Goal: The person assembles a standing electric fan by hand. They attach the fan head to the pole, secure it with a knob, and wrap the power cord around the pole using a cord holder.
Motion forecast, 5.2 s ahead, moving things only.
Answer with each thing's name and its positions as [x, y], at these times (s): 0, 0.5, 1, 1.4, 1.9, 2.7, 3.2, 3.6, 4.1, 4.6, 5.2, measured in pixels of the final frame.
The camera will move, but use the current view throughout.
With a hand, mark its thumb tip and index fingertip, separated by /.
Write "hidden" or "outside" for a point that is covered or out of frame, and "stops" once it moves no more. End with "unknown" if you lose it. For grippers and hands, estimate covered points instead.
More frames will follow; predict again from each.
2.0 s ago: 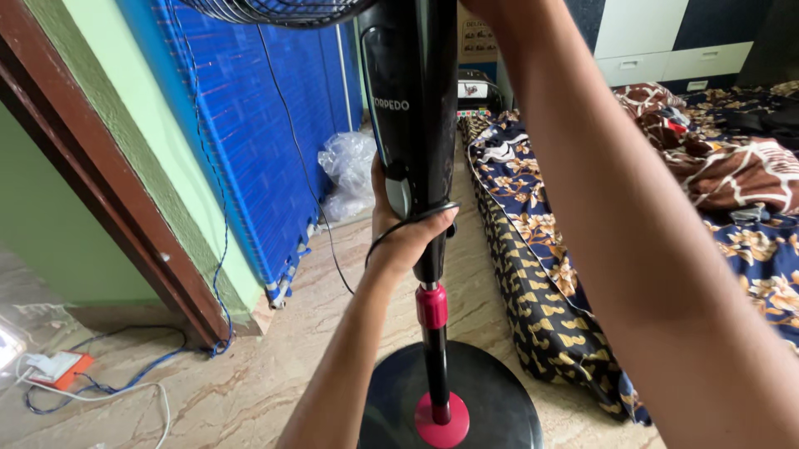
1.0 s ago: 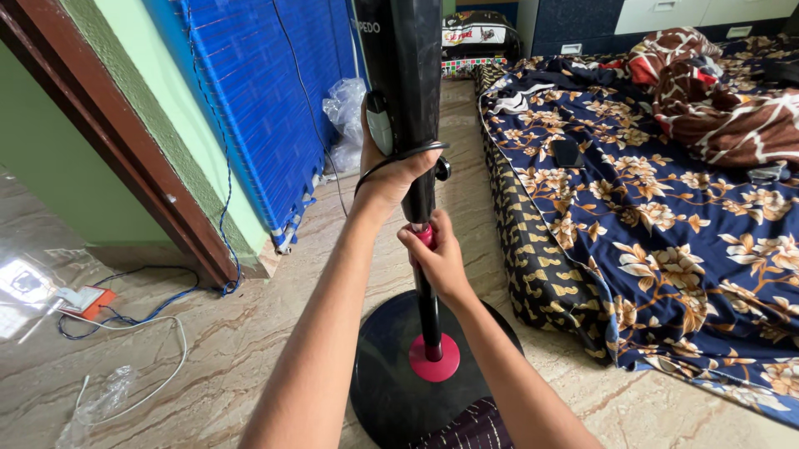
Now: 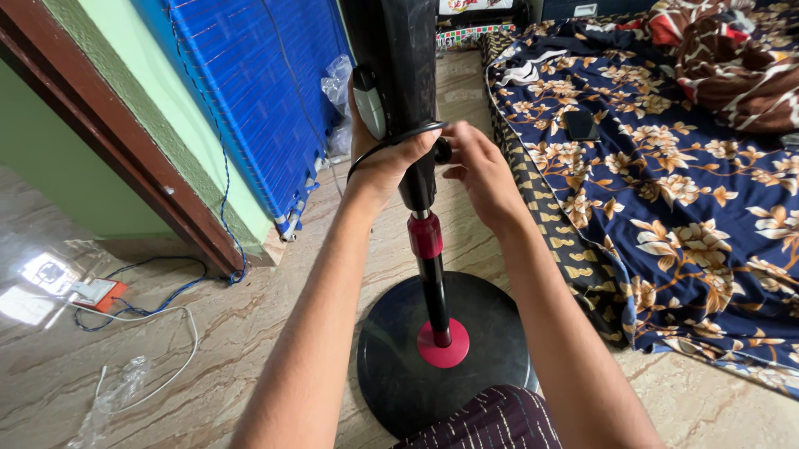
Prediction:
black pedestal fan: [418, 187] [416, 188] [419, 181] [417, 182] [420, 181] [405, 183] [406, 176] [410, 179] [418, 188] [410, 181] [352, 173]
black power cord: [387, 142] [380, 144] [375, 150] [374, 164] [376, 165] [333, 250] [333, 250] [333, 250] [333, 250] [333, 250] [324, 172]
black locking knob: [443, 151] [443, 149] [350, 140] stops
left hand: [436, 135]/[373, 67] [436, 131]/[389, 82] [441, 132]/[379, 75] [446, 124]/[358, 73] [445, 120]/[354, 72] [350, 4]/outside outside outside [438, 141]/[346, 86] [428, 141]/[362, 114] [359, 147]/[323, 109]
right hand: [456, 133]/[437, 133] [453, 137]/[437, 131] [399, 208]/[405, 192] [412, 207]/[398, 178] [412, 204]/[401, 182] [433, 212]/[463, 149] [373, 148]/[397, 79] [375, 146]/[404, 82] [441, 271]/[433, 228] [403, 266]/[414, 256] [361, 246]/[378, 245]

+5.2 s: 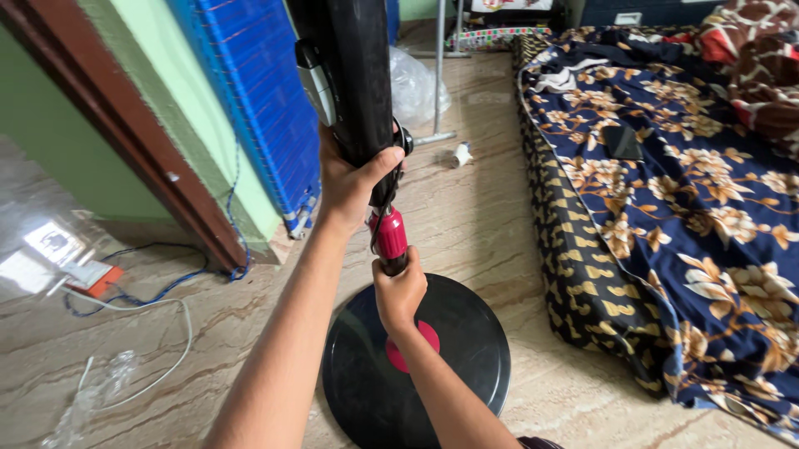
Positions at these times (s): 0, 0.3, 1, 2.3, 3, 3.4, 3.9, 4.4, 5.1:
black pedestal fan: [381, 181] [357, 188] [356, 221] [351, 230] stops
black power cord: [385, 206] [309, 237] [307, 293] [307, 293] [307, 293] [337, 243] [299, 255] [307, 241] [308, 230]
black locking knob: [406, 141] [406, 141] [406, 141] [385, 186] [384, 183] [385, 183] [380, 179] [381, 181] [379, 186]
left hand: [398, 154]/[358, 104] [364, 163]/[342, 121] [354, 198]/[342, 153] [356, 204]/[346, 158] [358, 201]/[348, 158] [362, 198]/[348, 169] [358, 212]/[279, 169] [350, 200]/[284, 162] [349, 202]/[291, 166]
right hand: [380, 260]/[398, 261] [359, 262]/[380, 266] [358, 312]/[378, 291] [391, 206]/[388, 166] [386, 193]/[378, 157] [389, 181]/[377, 165] [385, 197]/[376, 160] [384, 187]/[374, 162] [384, 193]/[377, 170]

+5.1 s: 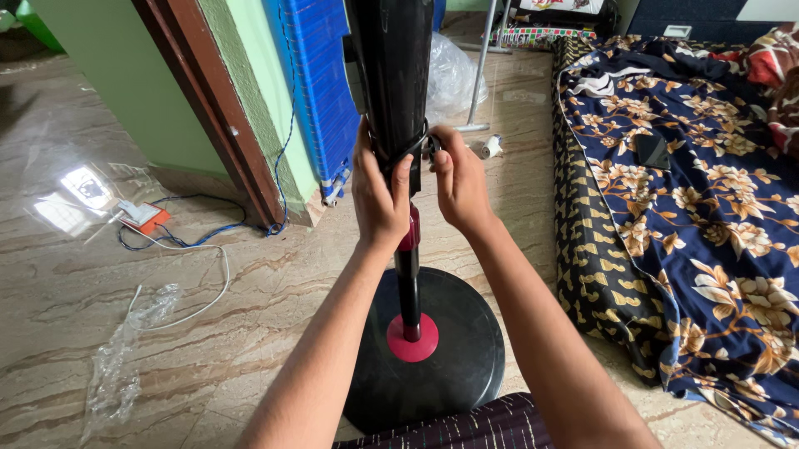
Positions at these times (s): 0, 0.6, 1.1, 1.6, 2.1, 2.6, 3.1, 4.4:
left hand: [406, 158]/[362, 122] [403, 159]/[360, 124] [402, 160]/[363, 124] [402, 160]/[363, 125] [400, 159]/[363, 123] [401, 166]/[364, 125] [401, 167]/[366, 123] [406, 151]/[378, 127]
right hand: [439, 152]/[431, 136] [447, 144]/[428, 130] [446, 132]/[437, 181] [443, 144]/[427, 137] [446, 127]/[426, 154] [440, 124]/[436, 150] [444, 128]/[439, 145] [435, 123]/[428, 148]

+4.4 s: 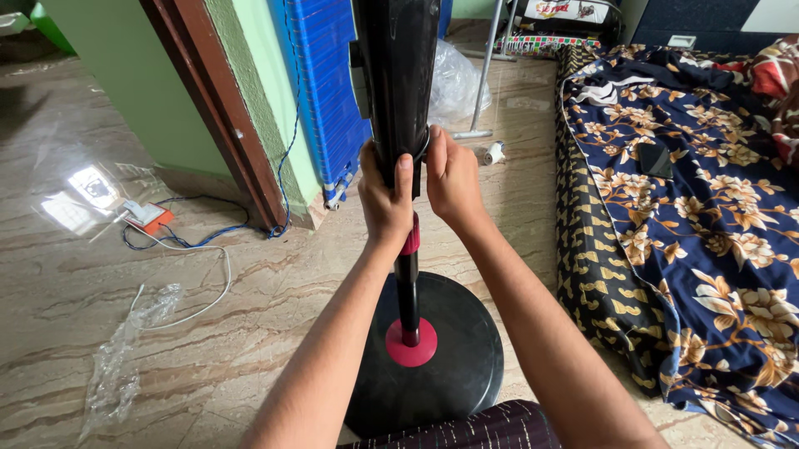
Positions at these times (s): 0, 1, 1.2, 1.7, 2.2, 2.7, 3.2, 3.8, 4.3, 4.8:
left hand: [405, 156]/[379, 132] [409, 160]/[383, 140] [407, 159]/[380, 137] [408, 163]/[381, 139] [406, 160]/[379, 135] [407, 161]/[379, 137] [420, 157]/[403, 140] [429, 166]/[428, 154] [429, 163]/[422, 147] [429, 156]/[418, 146]
right hand: [435, 129]/[429, 154] [437, 134]/[432, 164] [443, 136]/[431, 148] [433, 142]/[438, 144] [439, 130]/[431, 155] [436, 142]/[442, 154] [401, 233]/[417, 196] [383, 231]/[399, 221] [389, 214]/[407, 210] [385, 216]/[407, 206]

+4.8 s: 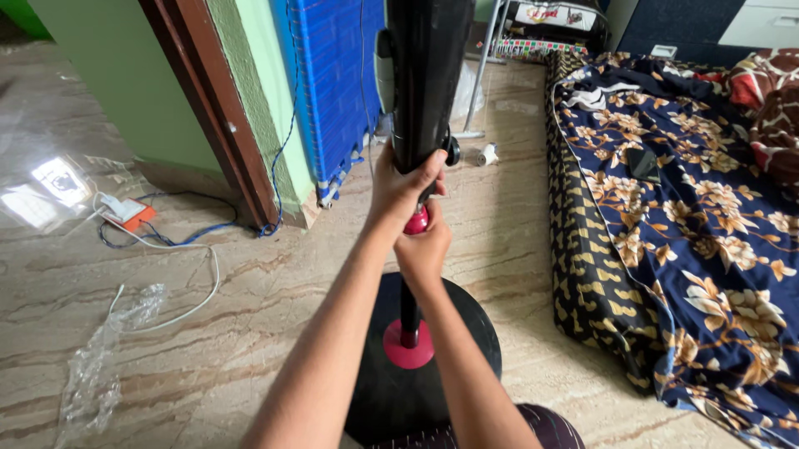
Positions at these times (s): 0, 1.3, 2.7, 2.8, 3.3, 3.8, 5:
black pedestal fan: [418, 181] [462, 154] [429, 176] [429, 174] [426, 174] [426, 174] [425, 184]
black power cord: [370, 147] [370, 147] [423, 194] [421, 195] [396, 144] [405, 151] [413, 182]
left hand: [442, 155]/[428, 144] [495, 109]/[458, 112] [411, 215]/[406, 205] [407, 213]/[400, 206] [378, 169]/[372, 161] [438, 180]/[411, 122] [447, 175]/[431, 151]
right hand: [390, 215]/[412, 206] [433, 183]/[446, 171] [405, 230]/[418, 206] [406, 232]/[412, 213] [419, 236]/[423, 202] [453, 206]/[432, 194] [413, 233]/[425, 204]

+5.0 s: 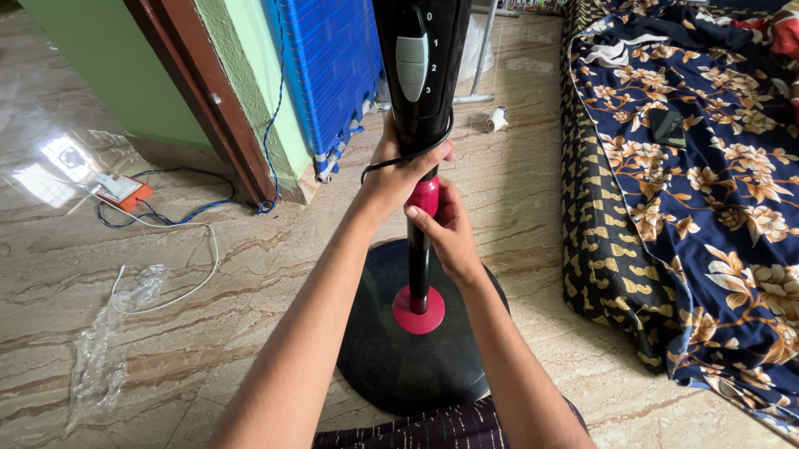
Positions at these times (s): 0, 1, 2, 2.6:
left hand: [446, 146]/[428, 119] [451, 134]/[422, 104] [454, 134]/[421, 111] [448, 158]/[412, 107]
right hand: [411, 210]/[424, 178] [402, 204]/[413, 175] [391, 214]/[436, 184] [405, 200]/[401, 175]

